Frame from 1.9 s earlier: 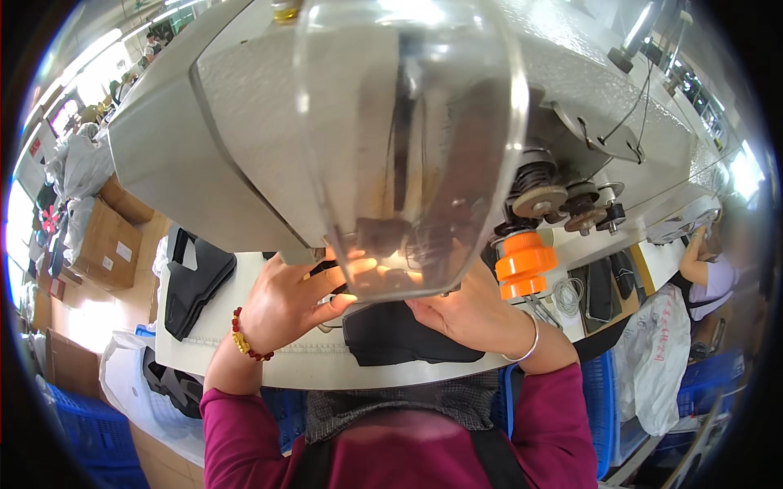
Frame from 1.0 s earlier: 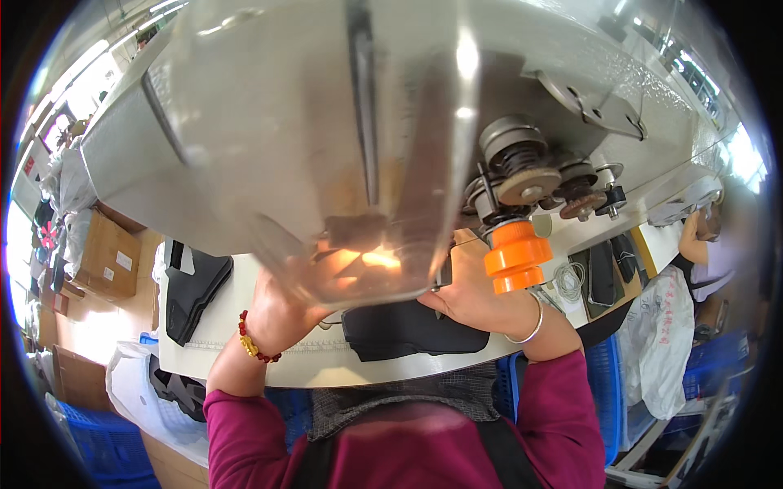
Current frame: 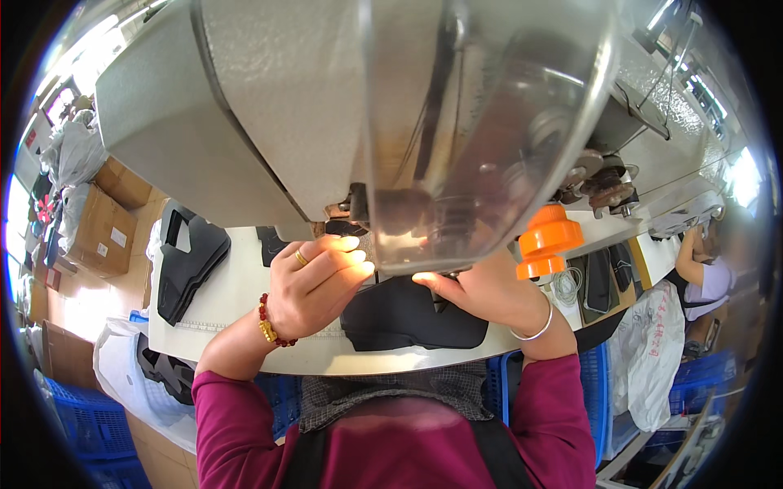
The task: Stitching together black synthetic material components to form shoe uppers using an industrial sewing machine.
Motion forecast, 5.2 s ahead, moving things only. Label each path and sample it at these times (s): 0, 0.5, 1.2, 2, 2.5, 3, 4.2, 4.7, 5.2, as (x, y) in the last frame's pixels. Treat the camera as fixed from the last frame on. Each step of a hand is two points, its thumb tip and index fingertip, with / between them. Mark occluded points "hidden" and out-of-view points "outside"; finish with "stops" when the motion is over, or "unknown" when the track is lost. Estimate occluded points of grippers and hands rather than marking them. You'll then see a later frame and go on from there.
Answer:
large black shoe upper panel: (404, 251) (411, 257) hidden hidden hidden (227, 159) (186, 253) stops
large black shoe upper panel: (414, 318) (414, 318) (414, 318) (414, 318) (414, 318) (414, 318) (439, 298) (416, 263) (400, 257)
left hand: (353, 272)/(366, 267) (353, 274)/(361, 270) (355, 254)/(354, 240) (351, 247)/(355, 242) (351, 234)/(343, 210) (239, 178)/(232, 139) (276, 267)/(277, 258) stops
right hand: (420, 278)/(414, 248) (436, 285)/(428, 253) (440, 253)/(436, 220) (442, 246)/(439, 218) (456, 237)/(457, 224) (482, 266)/(490, 230) (475, 342)/(454, 302) (446, 307)/(417, 266) (433, 306)/(411, 268)

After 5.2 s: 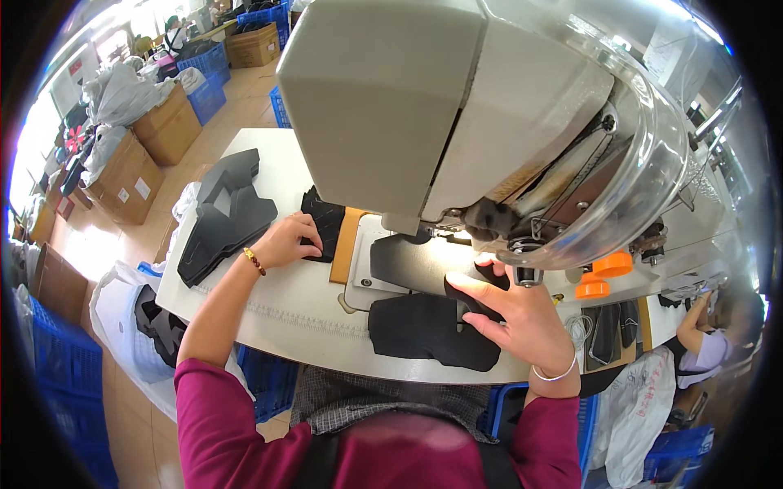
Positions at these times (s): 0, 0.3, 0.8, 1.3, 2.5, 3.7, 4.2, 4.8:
large black shoe upper panel: (450, 271) (447, 272) (449, 283) (451, 276) (457, 271) (459, 269) (456, 268) (452, 287)
small black patch: (318, 238) (319, 229) (416, 260) (413, 263) (419, 263) (413, 268) (418, 260) (412, 274)
left hand: (316, 256)/(315, 249) (312, 232)/(313, 227) (391, 284)/(399, 275) (393, 293)/(397, 271) (392, 294)/(400, 282) (397, 298)/(429, 261) (390, 292)/(414, 277) (384, 279)/(420, 268)
right hand: (465, 323)/(456, 284) (464, 322)/(452, 285) (459, 316)/(446, 278) (460, 313)/(451, 275) (464, 311)/(437, 282) (466, 308)/(435, 288) (465, 311)/(431, 285) (457, 301)/(447, 282)

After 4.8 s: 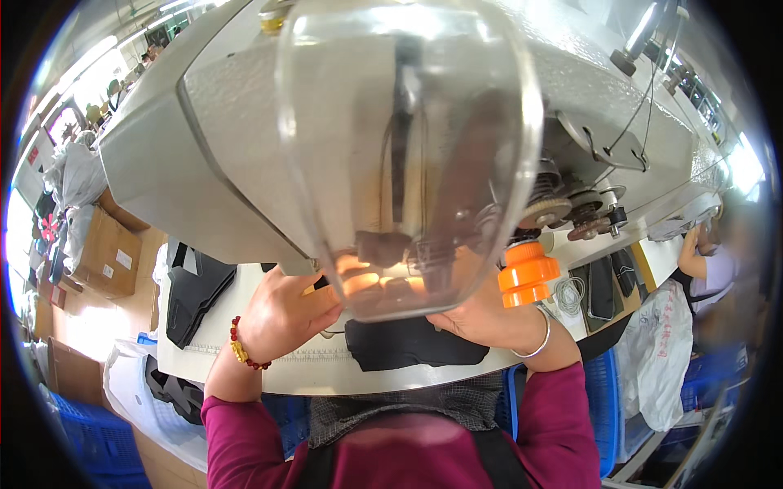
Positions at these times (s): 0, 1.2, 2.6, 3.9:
left hand: (340, 301)/(368, 284) (343, 299)/(360, 274) (360, 296)/(365, 292) (360, 289)/(360, 278)
right hand: (419, 305)/(402, 290) (422, 294)/(400, 277) (427, 298)/(418, 268) (433, 269)/(427, 230)

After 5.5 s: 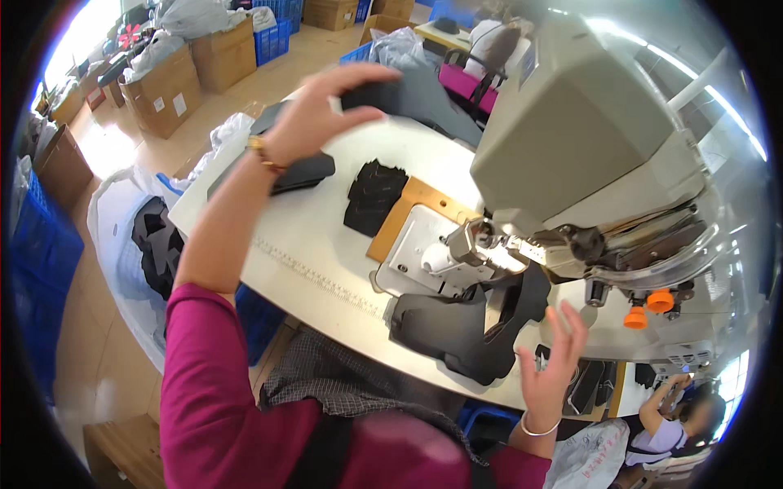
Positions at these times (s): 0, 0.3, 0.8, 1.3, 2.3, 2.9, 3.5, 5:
large black shoe upper panel: (410, 98) (276, 157) (283, 149) (297, 156) (284, 164) stops
large black shoe upper panel: (471, 336) (471, 336) (471, 336) (459, 331) (514, 287) (506, 275) (502, 276) (511, 272)
small black patch: hidden hidden hidden hidden (365, 204) (364, 199) (465, 243) (469, 262)
left hand: (382, 118)/(391, 75) (239, 184)/(242, 151) (293, 199)/(318, 143) (289, 189)/(308, 144) (356, 216)/(362, 211) (357, 183)/(359, 181) (433, 239)/(445, 237) (453, 279)/(480, 246)
right hand: (519, 341)/(557, 308) (456, 373)/(474, 330) (454, 374)/(474, 332) (456, 372)/(474, 335) (504, 320)/(516, 284) (500, 309)/(515, 275) (495, 314)/(503, 276) (499, 311)/(494, 276)

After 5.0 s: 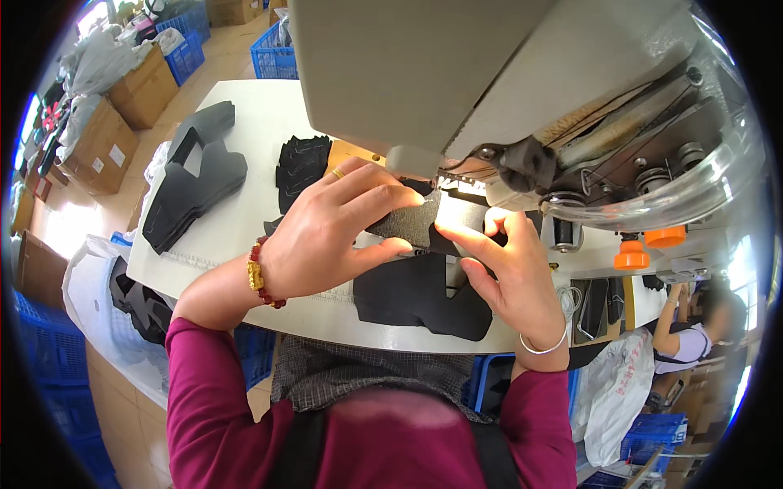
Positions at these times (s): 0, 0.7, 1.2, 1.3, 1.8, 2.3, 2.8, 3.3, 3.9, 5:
left hand: (395, 245)/(412, 200) (401, 244)/(420, 174) (391, 244)/(400, 221) (391, 245)/(399, 221) (390, 246)/(399, 224) (383, 242)/(389, 217) (384, 247)/(390, 221) (386, 244)/(392, 219) (388, 243)/(398, 217) (383, 238)/(403, 232)
right hand: (462, 264)/(442, 228) (469, 261)/(439, 226) (465, 262)/(445, 228) (464, 262)/(444, 228) (457, 269)/(431, 239) (451, 261)/(438, 231) (458, 253)/(450, 233) (455, 249)/(441, 228) (453, 249)/(445, 223) (460, 254)/(471, 246)

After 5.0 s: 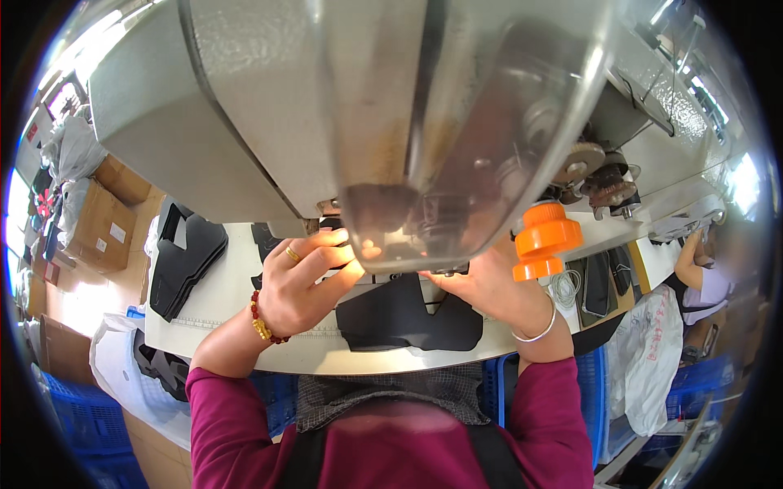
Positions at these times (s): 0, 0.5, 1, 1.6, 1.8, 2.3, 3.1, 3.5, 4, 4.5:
large black shoe upper panel: (401, 248) hidden hidden hidden hidden (262, 168) (182, 252) stops
large black shoe upper panel: (409, 318) (409, 318) (409, 318) (409, 318) (409, 318) (409, 318) (408, 311) (431, 292) (395, 269) (397, 273)
small black patch: hidden hidden hidden hidden hidden (266, 283) (266, 283) (272, 274) (268, 224) (336, 263)
left hand: (345, 275)/(359, 267) (344, 261)/(354, 249) (350, 253)/(352, 239) (349, 244)/(355, 235) (353, 244)/(351, 225) (287, 191)/(281, 145) (219, 286)/(212, 271) (267, 286)/(268, 281) (261, 242)/(264, 233) (337, 279)/(347, 263)
right hand: (426, 273)/(437, 262) (430, 274)/(438, 249) (430, 242)/(446, 222) (433, 252)/(447, 221) (440, 250)/(433, 220) (462, 244)/(485, 198) (433, 349)/(425, 317) (464, 347)/(452, 311) (440, 312)/(413, 276) (427, 306)/(408, 263)

